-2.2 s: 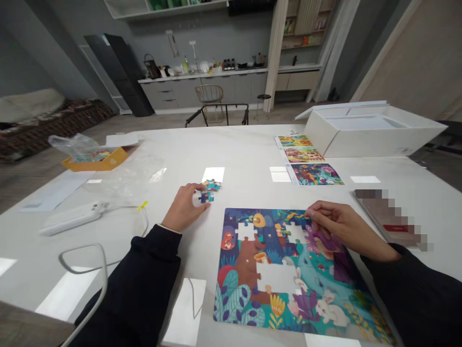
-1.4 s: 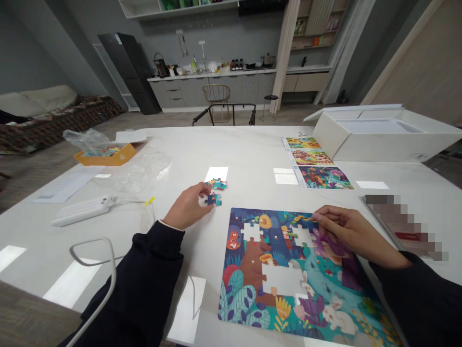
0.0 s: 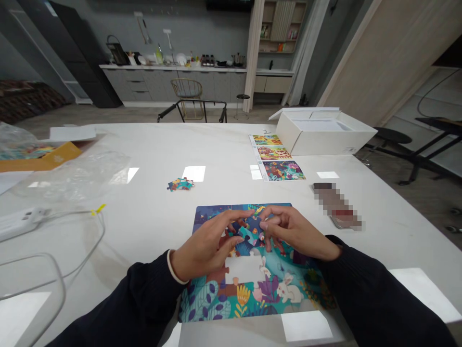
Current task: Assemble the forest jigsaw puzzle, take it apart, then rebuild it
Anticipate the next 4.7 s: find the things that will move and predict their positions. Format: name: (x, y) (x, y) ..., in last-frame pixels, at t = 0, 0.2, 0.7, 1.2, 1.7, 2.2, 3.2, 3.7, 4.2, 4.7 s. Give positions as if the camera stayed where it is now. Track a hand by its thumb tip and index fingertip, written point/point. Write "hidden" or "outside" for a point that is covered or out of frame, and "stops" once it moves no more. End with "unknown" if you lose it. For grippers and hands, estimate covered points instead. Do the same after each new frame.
blue and teal puzzle piece: (249, 234) (249, 231) (250, 236) (250, 261) (249, 266) (223, 226) (240, 241) (240, 238) (240, 238) (255, 241)
left hand: (240, 238)/(251, 215) (242, 236)/(249, 221) (244, 243)/(248, 232) (249, 278)/(253, 276) (249, 284)/(254, 288) (222, 228)/(220, 220) (232, 248)/(232, 245) (232, 246)/(230, 243) (233, 246)/(230, 244) (246, 250)/(250, 246)
right hand: (257, 226)/(261, 226) (257, 226)/(261, 224) (256, 233)/(261, 229) (262, 214)/(265, 217) (259, 219)/(263, 223) (259, 220)/(264, 224) (274, 200)/(275, 207) (279, 194)/(282, 202) (272, 201)/(277, 208) (260, 243)/(257, 240)

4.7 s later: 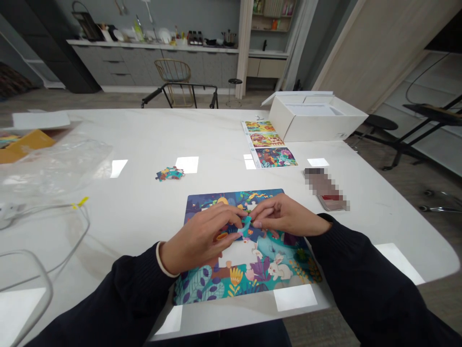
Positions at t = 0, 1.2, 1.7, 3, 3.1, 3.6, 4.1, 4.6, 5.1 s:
blue and teal puzzle piece: (246, 226) (255, 212) stops
teal puzzle piece with rabbit ears: (174, 173) (174, 173) (174, 173) (174, 173) (174, 173) (173, 172) (172, 173) (247, 208) (247, 207)
left hand: (238, 235)/(242, 231) (253, 220)/(255, 211) (257, 220)/(259, 215) (172, 184)/(174, 181) (163, 185)/(163, 180) (170, 179)/(172, 170) (172, 179)/(170, 169) (240, 216)/(240, 204) (238, 218)/(244, 202)
right hand: (252, 227)/(249, 225) (264, 192)/(266, 196) (263, 196)/(264, 201) (261, 196)/(264, 202) (261, 194)/(266, 201) (260, 191)/(265, 198) (260, 191)/(264, 198) (256, 201)/(251, 206) (253, 204)/(257, 210)

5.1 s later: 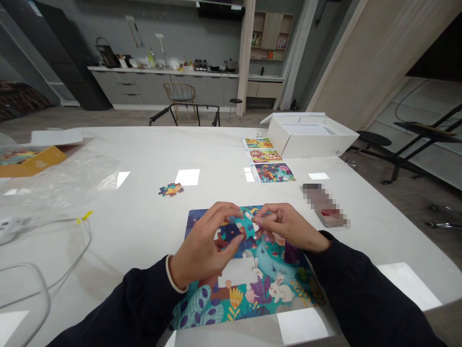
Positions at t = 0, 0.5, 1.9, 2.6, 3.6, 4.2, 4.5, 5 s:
teal puzzle piece with rabbit ears: (247, 224) (251, 226) (246, 268) stops
orange fox puzzle piece: (174, 188) (174, 188) (174, 188) (173, 189) (241, 230) (219, 210) (214, 227) (229, 272)
left hand: (238, 234)/(244, 218) (242, 239)/(244, 225) (242, 283)/(249, 274) (175, 195)/(172, 188) (233, 237)/(238, 220) (212, 219)/(211, 203) (206, 239)/(206, 230) (227, 294)/(226, 283)
right hand: (252, 221)/(257, 227) (253, 224)/(258, 228) (254, 215)/(263, 224) (255, 215)/(260, 224) (247, 230)/(251, 232) (254, 218)/(251, 215) (257, 209)/(259, 212) (254, 212)/(257, 217)

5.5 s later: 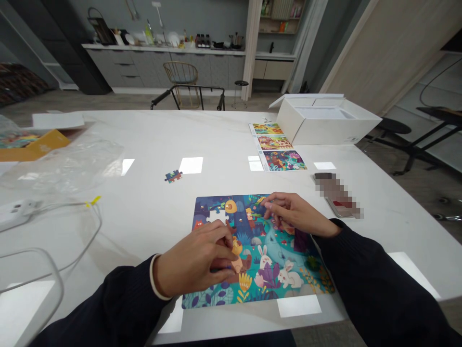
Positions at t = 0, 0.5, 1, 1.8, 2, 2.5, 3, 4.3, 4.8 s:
forest jigsaw puzzle: (251, 243) (251, 243) (251, 243) (251, 243) (251, 243) (251, 243) (251, 243) (232, 230) (232, 229)
orange fox puzzle piece: (239, 258) (215, 241) stops
dark blue and brown puzzle piece: (173, 176) (173, 176) (172, 177) (215, 218) (215, 218) (215, 218) (216, 218) (201, 207) (201, 207)
left hand: (235, 278)/(232, 270) (172, 187)/(165, 173) (175, 182)/(166, 171) (214, 225)/(222, 221) (215, 226)/(222, 222) (213, 226)/(223, 223) (214, 226)/(221, 221) (189, 244)/(200, 201) (197, 238)/(204, 201)
right hand: (263, 205)/(264, 208) (263, 205)/(263, 209) (264, 202)/(266, 208) (264, 203)/(264, 208) (264, 204)/(264, 209) (264, 204)/(264, 208) (263, 204)/(263, 209) (261, 229)/(253, 195) (264, 222)/(259, 192)

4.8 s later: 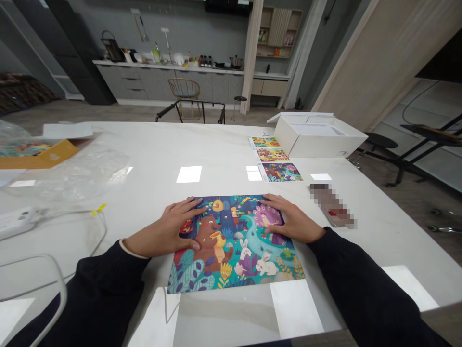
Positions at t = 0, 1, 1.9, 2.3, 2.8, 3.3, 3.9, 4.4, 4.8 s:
left hand: (200, 247)/(206, 210) (190, 243)/(197, 202) (194, 236)/(196, 201) (194, 234)/(194, 200) (193, 234)/(194, 201) (195, 232)/(196, 202) (195, 235)/(198, 206) stops

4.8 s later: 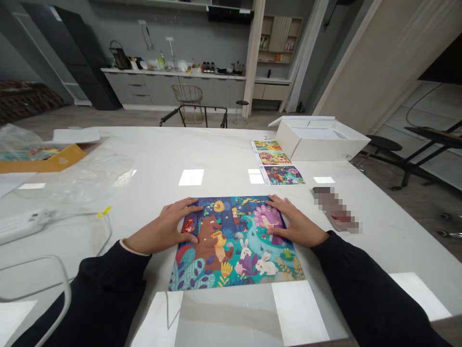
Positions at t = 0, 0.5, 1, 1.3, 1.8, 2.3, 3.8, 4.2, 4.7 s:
left hand: (198, 239)/(202, 209) (198, 205)/(197, 194) (203, 211)/(201, 197) (199, 207)/(202, 198) (198, 208)/(200, 196) (194, 206)/(201, 201) (196, 211)/(198, 198) (197, 206)/(199, 196) (195, 204)/(197, 201)

